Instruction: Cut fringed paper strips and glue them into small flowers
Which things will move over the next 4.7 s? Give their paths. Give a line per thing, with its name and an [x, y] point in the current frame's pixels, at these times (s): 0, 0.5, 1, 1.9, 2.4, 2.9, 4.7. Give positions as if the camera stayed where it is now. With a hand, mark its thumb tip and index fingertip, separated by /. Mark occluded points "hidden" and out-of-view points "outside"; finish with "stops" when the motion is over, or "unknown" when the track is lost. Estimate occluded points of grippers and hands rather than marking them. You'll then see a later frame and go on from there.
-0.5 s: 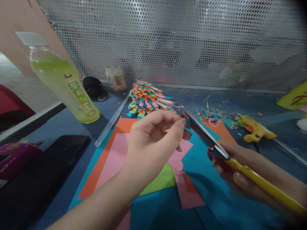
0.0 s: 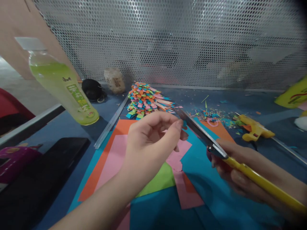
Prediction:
scissors with yellow and red handles: hidden [214, 133] [207, 141] [232, 132] [226, 137] [225, 137] [215, 158]
small blue paper piece: [185, 123] [194, 125] [196, 127] [201, 154] [198, 155] [198, 151] [188, 134]
left hand: [182, 121]/[183, 129] [191, 130]/[192, 131] [194, 130]/[194, 134] [201, 155]/[200, 162] [197, 157]/[197, 162] [199, 154]/[197, 152] [185, 134]/[171, 124]

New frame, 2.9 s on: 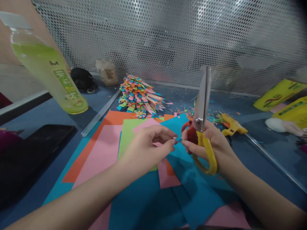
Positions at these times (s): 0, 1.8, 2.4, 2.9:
scissors with yellow and red handles: [200, 127] [191, 145] [192, 146] [188, 146]
small blue paper piece: [177, 139] [167, 122] stops
left hand: [178, 142]/[177, 141] [164, 122]/[154, 113] [165, 121]/[155, 119] [166, 125]/[158, 116]
right hand: [180, 144]/[191, 131] [179, 153]/[180, 133] [178, 152]/[185, 139] [181, 153]/[181, 142]

